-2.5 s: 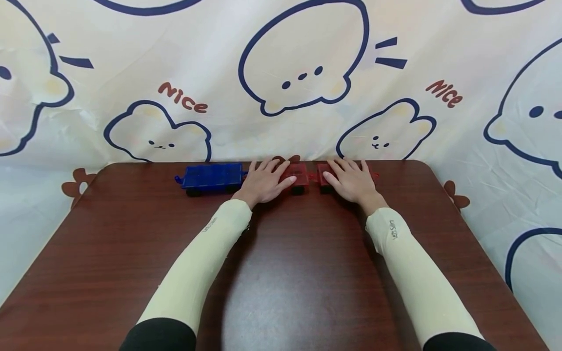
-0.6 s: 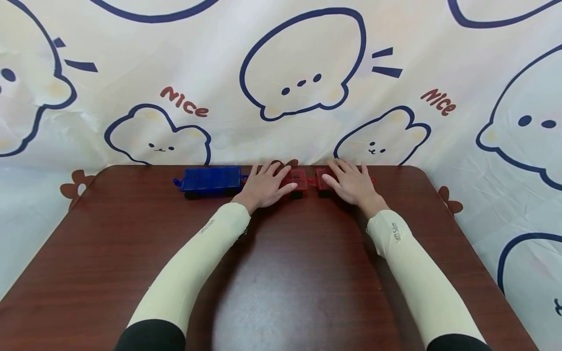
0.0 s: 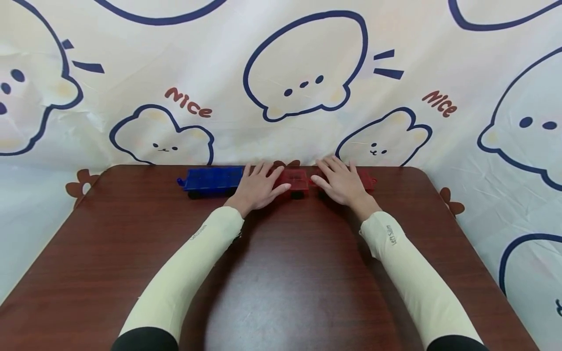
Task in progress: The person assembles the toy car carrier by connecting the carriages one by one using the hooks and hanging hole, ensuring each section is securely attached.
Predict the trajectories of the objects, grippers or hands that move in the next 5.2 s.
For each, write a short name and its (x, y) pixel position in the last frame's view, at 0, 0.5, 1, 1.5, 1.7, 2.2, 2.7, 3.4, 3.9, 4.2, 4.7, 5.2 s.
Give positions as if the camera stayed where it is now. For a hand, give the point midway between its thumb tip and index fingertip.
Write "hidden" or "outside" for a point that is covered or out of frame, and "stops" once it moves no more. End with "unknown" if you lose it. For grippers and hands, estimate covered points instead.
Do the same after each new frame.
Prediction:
left hand: (281, 176) (265, 170) (253, 169) (238, 168) (230, 168) (207, 171) (205, 172) unknown
right hand: (309, 169) (298, 171) (289, 171) (282, 172) (279, 171) (271, 171) (270, 172) unknown

